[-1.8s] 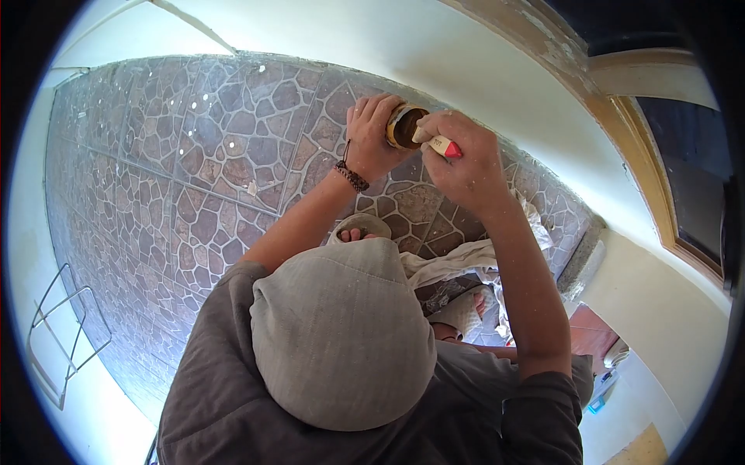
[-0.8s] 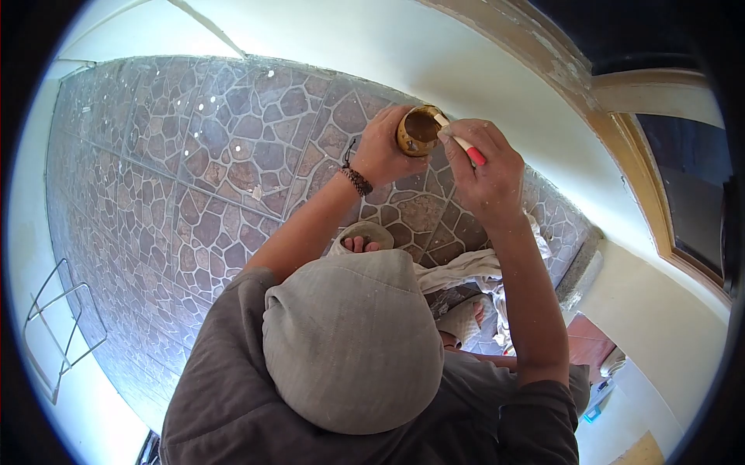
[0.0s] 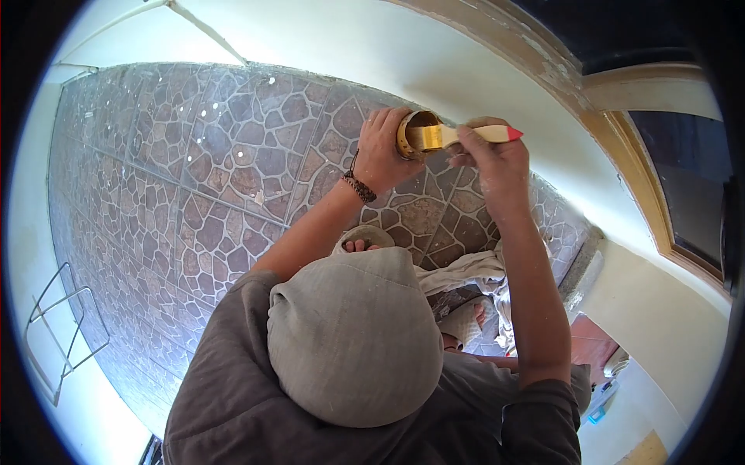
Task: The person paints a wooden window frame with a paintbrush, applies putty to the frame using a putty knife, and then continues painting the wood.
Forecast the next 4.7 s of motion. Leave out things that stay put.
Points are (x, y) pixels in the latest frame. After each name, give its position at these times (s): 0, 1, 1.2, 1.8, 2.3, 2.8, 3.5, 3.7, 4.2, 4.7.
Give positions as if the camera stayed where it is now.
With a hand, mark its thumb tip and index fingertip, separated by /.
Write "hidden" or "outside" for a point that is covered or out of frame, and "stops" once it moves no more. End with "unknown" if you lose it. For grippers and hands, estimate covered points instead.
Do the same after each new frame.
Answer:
wooden paintbrush with red tip: (456, 136) (656, 207) (672, 196) (678, 171) (679, 167) (689, 196) (697, 205) (689, 200) (686, 183) (693, 187)
small open paint can: (418, 134) (441, 162) stops
left hand: (418, 157)/(413, 114) (444, 192)/(439, 143) (409, 185)/(405, 138) (567, 204)/(565, 164) (522, 214)/(520, 181) (524, 230)/(524, 195) (530, 249)/(533, 211) (531, 251)/(534, 213) (532, 258)/(536, 219) (535, 262)/(539, 223)
right hand: (465, 128)/(464, 124) (674, 229)/(670, 209) (685, 210)/(681, 195) (684, 172)/(686, 167) (685, 170)/(686, 163) (701, 201)/(700, 192) (700, 208)/(702, 202) (689, 205)/(693, 201) (686, 191)/(689, 181) (694, 191)/(698, 185)

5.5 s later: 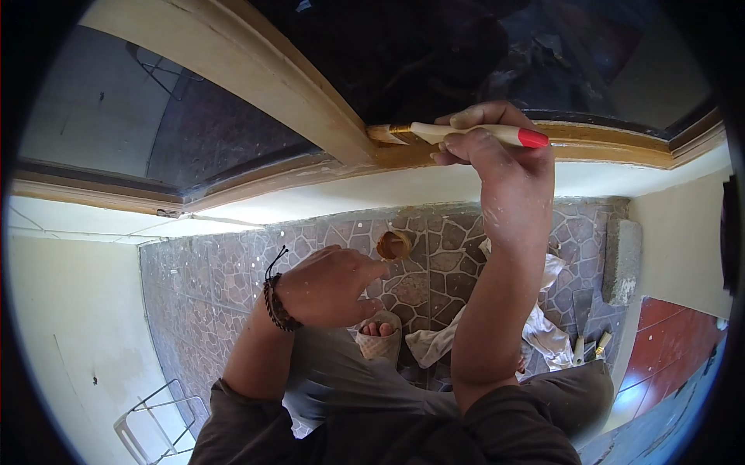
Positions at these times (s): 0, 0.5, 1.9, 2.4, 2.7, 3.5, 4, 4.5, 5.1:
wooden paintbrush with red tip: (435, 134) (430, 121) (429, 68) (427, 44) (512, 44) (403, 15) outside outside outside
left hand: (375, 307)/(383, 276) (377, 308)/(387, 279) (373, 318)/(381, 285) (375, 317)/(381, 285) (374, 319)/(379, 290) (374, 323)/(380, 292) (375, 323)/(380, 293) (374, 324)/(377, 295) (378, 319)/(382, 290)
right hand: (458, 132)/(455, 120) (462, 116)/(449, 106) (471, 49)/(449, 37) (482, 20)/(455, 12) (589, 46)/(552, 29) outside outside outside outside

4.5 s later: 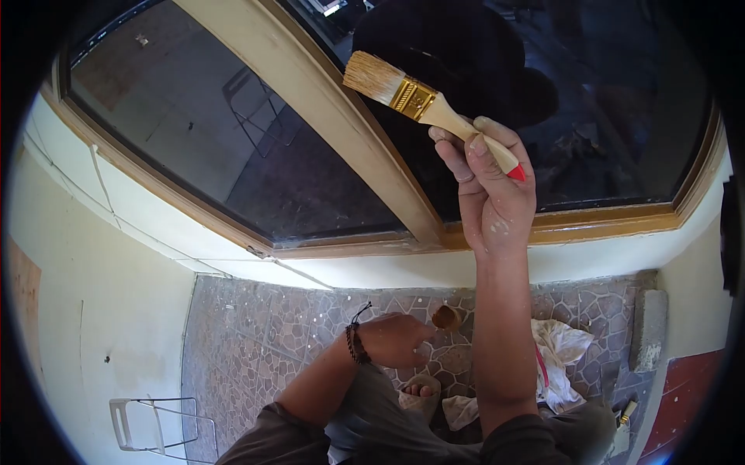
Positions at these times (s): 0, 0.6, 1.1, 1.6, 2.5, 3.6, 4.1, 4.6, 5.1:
wooden paintbrush with red tip: (440, 114) (431, 130) (435, 138) (442, 144) (453, 160) (459, 176) (464, 187) (466, 194) (468, 201)
right hand: (480, 142)/(473, 120) (465, 145)/(458, 128) (472, 149)/(462, 135) (478, 151)/(472, 140) (484, 161)/(479, 150) (486, 179)/(485, 166) (487, 187)/(486, 177) unknown

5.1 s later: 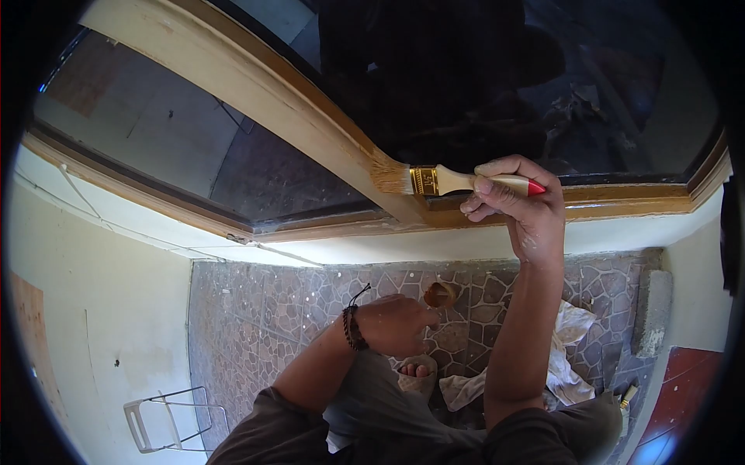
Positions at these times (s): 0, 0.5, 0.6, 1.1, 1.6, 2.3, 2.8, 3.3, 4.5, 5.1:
wooden paintbrush with red tip: (451, 180) (454, 190) (455, 192) (461, 200) (469, 183) (477, 214) (476, 216) (470, 211) (454, 199) (461, 209)
left hand: (421, 347)/(430, 328) (418, 351)/(431, 329) (418, 352)/(432, 329) (425, 357)/(440, 334) (426, 358)/(442, 335) (427, 359)/(445, 337) (425, 363)/(443, 339) (417, 365)/(436, 339) stops

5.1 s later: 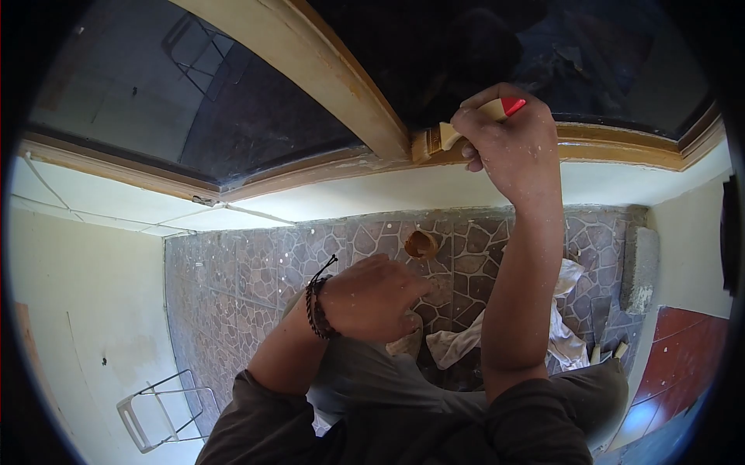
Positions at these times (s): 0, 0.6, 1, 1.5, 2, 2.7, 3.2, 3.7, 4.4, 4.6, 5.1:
wooden paintbrush with red tip: (454, 131) (458, 135) (478, 138) (438, 130) (434, 128) (463, 147) (440, 149) (453, 144) (399, 124) (389, 123) (399, 115)
left hand: (405, 321)/(424, 291) (405, 321)/(422, 291) (408, 319)/(423, 290) (405, 319)/(416, 291) (393, 324)/(405, 305) (403, 333)/(413, 314) (403, 334)/(416, 312) (399, 334)/(415, 311) (394, 340)/(410, 315) stops
right hand: (467, 112)/(464, 113) (477, 120)/(475, 121) (495, 119)/(498, 113) (445, 112)/(453, 113) (444, 111)/(453, 107) (475, 136)/(484, 129) (448, 141)/(461, 129) (463, 138)/(476, 126) (395, 116)/(408, 98) (387, 110)/(405, 100) (402, 101)/(418, 91)

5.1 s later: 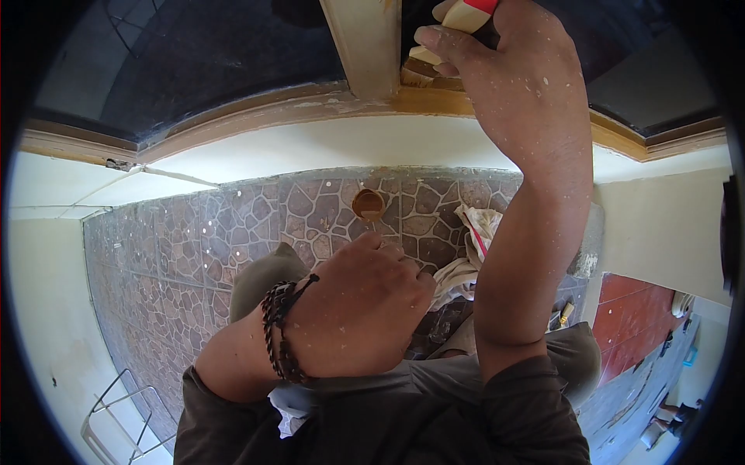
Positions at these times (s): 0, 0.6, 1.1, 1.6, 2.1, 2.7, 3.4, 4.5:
wooden paintbrush with red tip: (442, 41) (495, 75) (481, 116) (457, 138) (441, 136) (459, 121) (476, 108) (489, 105)
left hand: (390, 324)/(402, 295) (394, 331)/(408, 299) (403, 334)/(421, 299) (410, 301)/(428, 270) (419, 204)/(419, 191) (416, 176)/(424, 139) (422, 181)/(429, 154) (411, 205)/(426, 176)
right hand: (454, 25)/(475, 21) (529, 69)/(525, 61) (518, 137)/(508, 131) (476, 176)/(498, 179) (431, 187)/(470, 180) (453, 162)/(488, 157) (485, 127)/(501, 125) (508, 110)/(512, 116)

